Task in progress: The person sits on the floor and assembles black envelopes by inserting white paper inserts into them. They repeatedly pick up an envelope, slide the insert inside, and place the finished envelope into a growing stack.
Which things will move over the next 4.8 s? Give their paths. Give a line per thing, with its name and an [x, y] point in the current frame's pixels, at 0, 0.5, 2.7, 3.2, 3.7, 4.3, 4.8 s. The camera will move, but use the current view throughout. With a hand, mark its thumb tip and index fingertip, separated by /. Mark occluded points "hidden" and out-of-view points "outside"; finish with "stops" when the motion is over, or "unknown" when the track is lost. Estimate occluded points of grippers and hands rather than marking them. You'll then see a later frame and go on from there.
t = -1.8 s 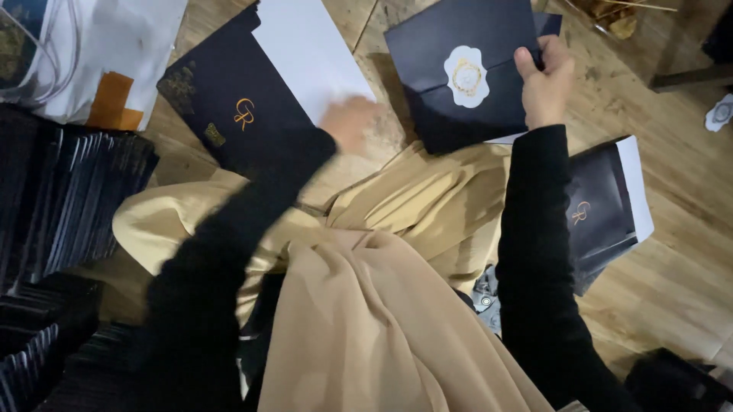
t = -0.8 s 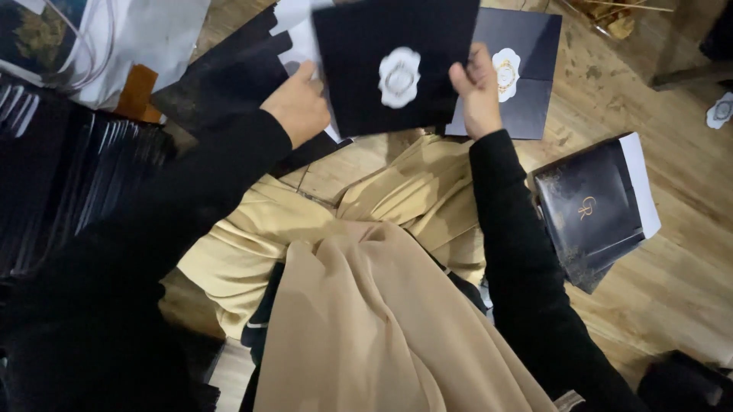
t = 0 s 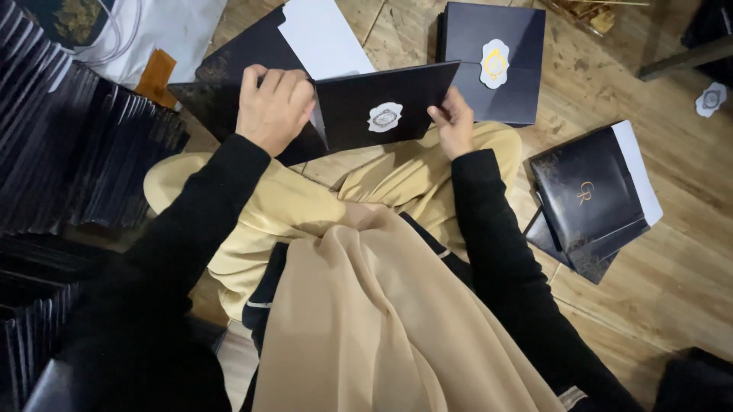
black invitation card with white seal: [386, 109] [385, 105] hidden [316, 105] hidden hidden hidden
black monogrammed envelope with white flap: [235, 114] [237, 130] [336, 119] [338, 105] [344, 109] [363, 115] [441, 89]
left hand: [308, 89]/[301, 94] [304, 107]/[305, 115] [302, 91]/[305, 103] [330, 119]/[324, 131] [321, 126]/[306, 109] [322, 121]/[315, 106] [310, 67]/[310, 37]

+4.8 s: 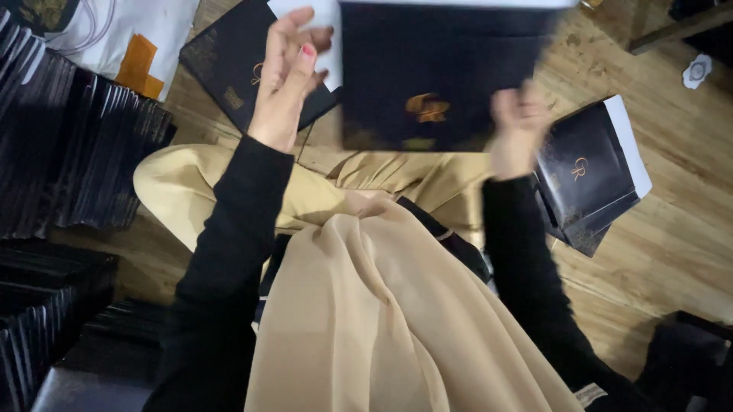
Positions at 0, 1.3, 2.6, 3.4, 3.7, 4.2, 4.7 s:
black monogrammed envelope with white flap: [435, 71] [604, 163] stops
black invitation card with white seal: hidden [446, 42] [370, 23] [390, 86] [391, 90] [362, 97] [347, 69]
black monogrammed envelope with white flap: [243, 63] [243, 63] [248, 45] [235, 104] [236, 107] [227, 120] [351, 116]
left hand: [308, 51]/[305, 19] [411, 124]/[408, 105] [319, 75]/[312, 78] [302, 71]/[302, 81] [323, 76]/[318, 92] [300, 86]/[306, 106] [302, 103]/[278, 82]
right hand: [507, 97]/[527, 90] [482, 31]/[502, 32] [419, 22]/[418, 16] [435, 81]/[435, 64] [434, 89]/[438, 77] [403, 91]/[402, 71] [369, 13]/[360, 9]

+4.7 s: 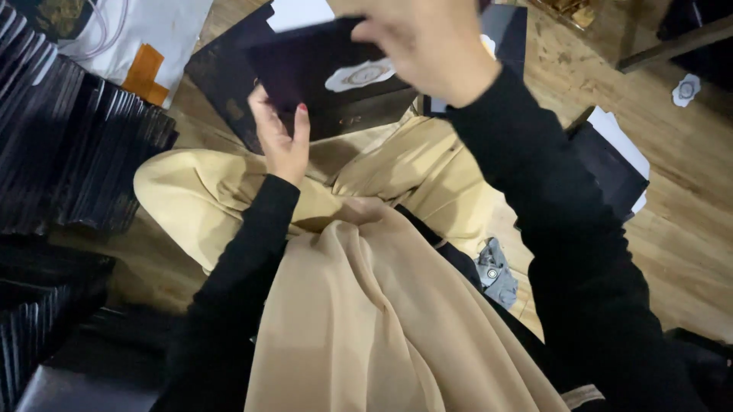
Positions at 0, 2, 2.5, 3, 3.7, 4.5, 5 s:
black invitation card with white seal: [338, 66] [343, 98] [333, 101] [323, 104] hidden hidden hidden
black monogrammed envelope with white flap: [344, 117] [362, 149] [368, 152] [354, 126] [350, 107] [363, 106] [361, 104]
left hand: [298, 104]/[275, 84] [336, 158]/[350, 133] [338, 135]/[347, 141] [350, 125]/[352, 131] [306, 118]/[306, 129] [306, 141]/[275, 101] [321, 131]/[309, 113]
right hand: [361, 17]/[352, 12] [367, 65]/[372, 64] unknown

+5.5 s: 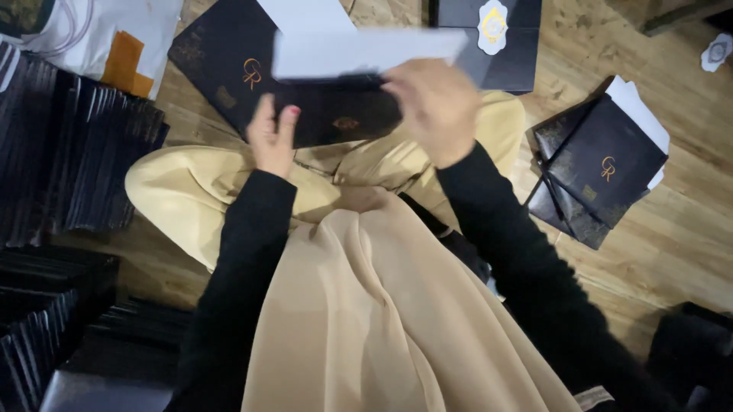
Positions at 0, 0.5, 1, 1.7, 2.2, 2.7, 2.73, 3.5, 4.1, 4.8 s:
black monogrammed envelope with white flap: [349, 92] [609, 74] [624, 149] stops
black invitation card with white seal: [490, 32] [490, 32] [490, 32] [464, 2] [453, 11] [451, 9] [451, 8] outside [417, 86] [405, 96]
black monogrammed envelope with white flap: [246, 57] [246, 57] [246, 57] [246, 57] [275, 56] [273, 58] [273, 57] [294, 54] [250, 109] [238, 100]
left hand: [292, 107]/[283, 100] [354, 49]/[354, 8] [362, 108]/[366, 92] [405, 95]/[403, 84] [296, 73]/[313, 53] [288, 85]/[297, 49] [288, 84]/[297, 48] [336, 89]/[324, 88] [339, 117]/[335, 100] [324, 86]/[311, 37]
right hand: [398, 76]/[393, 74] [641, 111]/[662, 116] [579, 82]/[597, 76] [484, 26]/[506, 33] [475, 31]/[501, 29] [481, 24]/[501, 23] [483, 23]/[500, 23] [532, 28]/[561, 8] [449, 72]/[458, 39] [444, 81]/[444, 57]

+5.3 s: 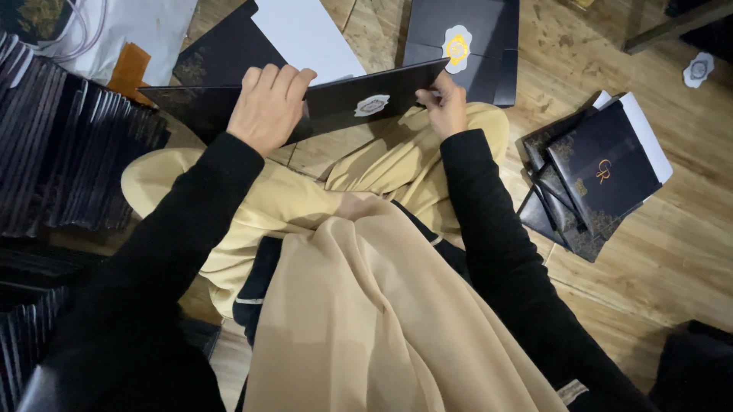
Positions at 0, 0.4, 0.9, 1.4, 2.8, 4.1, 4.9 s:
black invitation card with white seal: [372, 100] [369, 97] [360, 99] [361, 101] [358, 107] [332, 94] hidden
black monogrammed envelope with white flap: [223, 112] [216, 121] [229, 120] [210, 115] [207, 110] [206, 126] [318, 128]
left hand: [296, 92]/[309, 73] [297, 105]/[317, 73] [267, 104]/[249, 64] [284, 101]/[265, 85] [259, 82]/[274, 93] [265, 96]/[270, 83] [245, 100]/[256, 114]
right hand: [421, 91]/[419, 75] [417, 87]/[417, 79] [407, 93]/[412, 89] [413, 91]/[412, 88] [408, 99]/[414, 107] [382, 78]/[387, 88] unknown

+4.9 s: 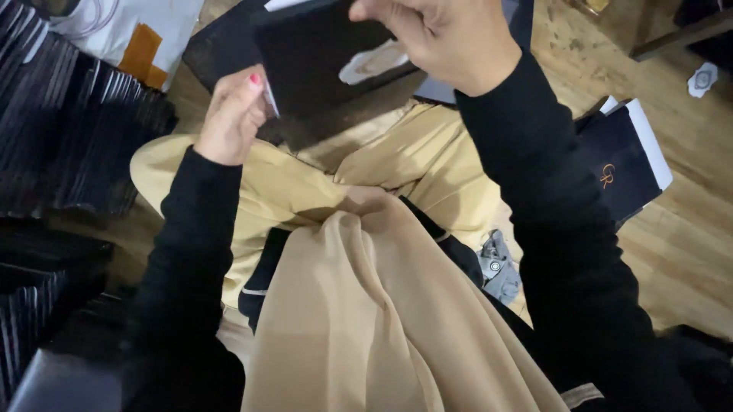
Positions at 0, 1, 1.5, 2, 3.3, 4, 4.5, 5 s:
black monogrammed envelope with white flap: [338, 120] [342, 158] [359, 136] [371, 116] [654, 126] [603, 164] stops
black invitation card with white seal: [475, 48] [475, 48] [475, 48] [475, 48] [475, 48] [468, 51] [443, 45] [443, 45]
black monogrammed envelope with white flap: [223, 48] [223, 48] [223, 48] [223, 48] [223, 48] [223, 48] [223, 48] [300, 4]
left hand: [268, 88]/[277, 103] [354, 111]/[346, 124] [346, 109]/[325, 122] [344, 110]/[324, 120] [290, 57]/[286, 11] [422, 104]/[412, 86] [340, 70]/[336, 50] [256, 23]/outside

